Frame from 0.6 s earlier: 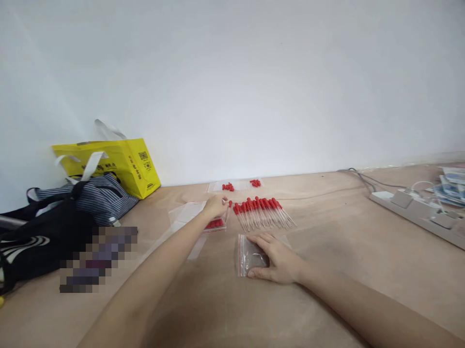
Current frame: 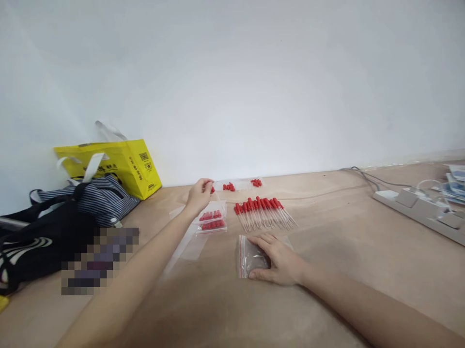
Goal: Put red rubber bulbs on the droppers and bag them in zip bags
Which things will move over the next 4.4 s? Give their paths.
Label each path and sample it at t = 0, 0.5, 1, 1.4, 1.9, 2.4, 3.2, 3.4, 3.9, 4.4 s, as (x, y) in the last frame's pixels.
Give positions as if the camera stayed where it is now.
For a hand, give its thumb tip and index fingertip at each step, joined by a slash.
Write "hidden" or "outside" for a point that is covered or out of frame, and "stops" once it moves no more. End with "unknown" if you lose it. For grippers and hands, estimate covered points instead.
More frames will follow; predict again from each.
dropper with red bulb: (217, 200) (221, 248) (251, 261) (263, 263) (263, 262) (262, 260) (262, 261) (261, 261) hidden hidden
dropper with red bulb: (240, 219) (240, 219) (240, 219) (240, 219) (240, 219) (240, 219) (216, 252) (228, 255) (257, 262) hidden
left hand: (213, 183)/(215, 184) (211, 233)/(209, 234) (242, 264)/(243, 260) (250, 267)/(248, 266) (234, 207)/(243, 206) (234, 205)/(239, 207) (196, 251)/(206, 250) (212, 253)/(220, 252) (242, 258)/(244, 249) (242, 260)/(242, 248)
right hand: (252, 280)/(246, 240) (253, 281)/(246, 240) (253, 281)/(245, 240) (252, 281)/(245, 242) (258, 278)/(249, 241) (257, 278)/(249, 241) (257, 277)/(248, 241) (256, 277)/(248, 241) (254, 280)/(245, 243) (264, 280)/(252, 239)

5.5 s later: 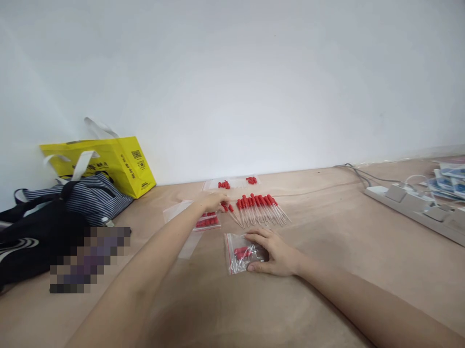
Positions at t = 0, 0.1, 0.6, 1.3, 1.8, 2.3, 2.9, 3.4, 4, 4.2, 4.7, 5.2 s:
dropper with red bulb: (230, 215) (226, 212) (201, 251) (249, 253) hidden hidden hidden hidden hidden hidden hidden hidden
dropper with red bulb: (236, 217) (236, 217) (236, 217) (236, 217) (236, 217) (230, 216) (206, 250) (235, 249) hidden hidden hidden hidden
left hand: (222, 209)/(226, 209) (216, 206)/(219, 208) (187, 251)/(192, 253) (231, 251)/(230, 243) (224, 235)/(228, 232) (219, 208)/(224, 211) (194, 249)/(197, 251) (228, 249)/(228, 243) (231, 248)/(235, 243) (224, 245)/(232, 242) (213, 225)/(218, 224) (243, 196)/(240, 195)

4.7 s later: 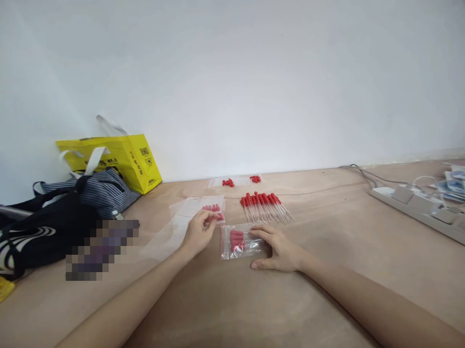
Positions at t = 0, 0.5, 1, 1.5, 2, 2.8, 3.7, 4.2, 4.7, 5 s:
dropper with red bulb: (246, 212) (246, 206) (207, 222) (208, 241) (204, 237) (215, 244) (209, 240) (237, 251) hidden hidden
left hand: (217, 221)/(222, 220) (246, 194)/(244, 193) (200, 204)/(196, 205) (200, 229)/(195, 229) (192, 227)/(187, 227) (205, 232)/(202, 232) (201, 234)/(195, 234) (223, 254)/(225, 251) (230, 249)/(229, 252) (228, 248)/(224, 252)

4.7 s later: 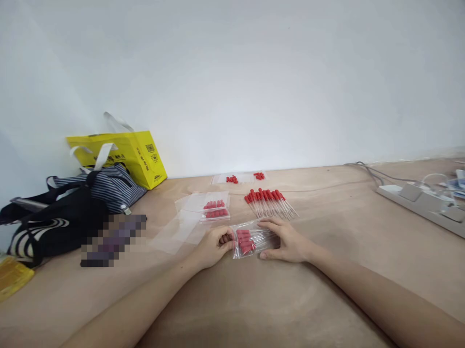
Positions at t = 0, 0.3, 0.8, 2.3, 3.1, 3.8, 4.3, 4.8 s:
clear zip bag: (254, 238) (249, 239) (241, 247) (239, 238) (237, 232) (239, 230) stops
left hand: (235, 243)/(234, 245) (233, 242)/(229, 246) (224, 252)/(231, 239) (227, 256)/(230, 256) (225, 248)/(229, 249) (244, 240)/(244, 242) (227, 242)/(227, 245) (226, 222)/(224, 220)
right hand: (262, 259)/(257, 226) (261, 257)/(259, 226) (260, 255)/(257, 230) (256, 253)/(255, 257) (256, 240)/(256, 243) (253, 237)/(254, 243) (256, 236)/(259, 244) (260, 235)/(266, 242)

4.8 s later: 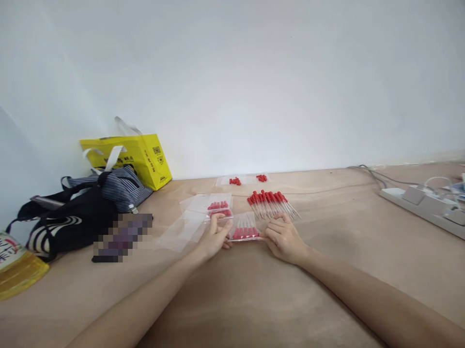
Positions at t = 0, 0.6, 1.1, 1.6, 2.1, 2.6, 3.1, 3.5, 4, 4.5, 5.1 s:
clear zip bag: (244, 227) (230, 196) stops
clear zip bag: (178, 236) (180, 234) (181, 233) (171, 237) (258, 259) (252, 246) (258, 245) (259, 243) (256, 241) (261, 240) (262, 240)
left hand: (230, 222)/(228, 220) (226, 196)/(226, 193) (203, 208)/(199, 205) (179, 226)/(173, 218) (256, 262)/(255, 250) (248, 248)/(244, 229) (241, 233)/(238, 240) (241, 233)/(238, 242) (246, 272)/(256, 245) (250, 267)/(260, 249) (249, 194)/(260, 195)
right hand: (263, 234)/(269, 242) (259, 254)/(268, 253) (260, 252)/(268, 253) (260, 251)/(267, 253) (256, 246)/(258, 239) (260, 238)/(250, 235) (257, 252)/(251, 241) (261, 254)/(252, 240) (265, 252)/(255, 237) (255, 256)/(249, 231) (260, 263)/(252, 227)

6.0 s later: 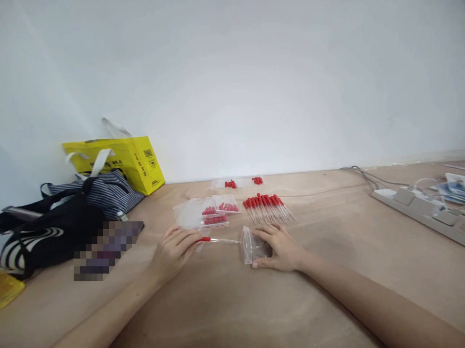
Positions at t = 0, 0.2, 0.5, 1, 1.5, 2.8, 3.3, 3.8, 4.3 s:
dropper with red bulb: (219, 240) (229, 242) (256, 250) (261, 248) (260, 245) hidden hidden hidden hidden
dropper with red bulb: hidden hidden hidden (251, 211) (252, 210) (248, 249) (262, 249) hidden hidden
left hand: (199, 243)/(204, 239) (211, 243)/(216, 242) (242, 249)/(247, 246) (239, 231)/(240, 231) (253, 200)/(254, 197) (235, 249)/(240, 244) (244, 239)/(242, 240) (240, 212)/(246, 213) (238, 217)/(241, 219)

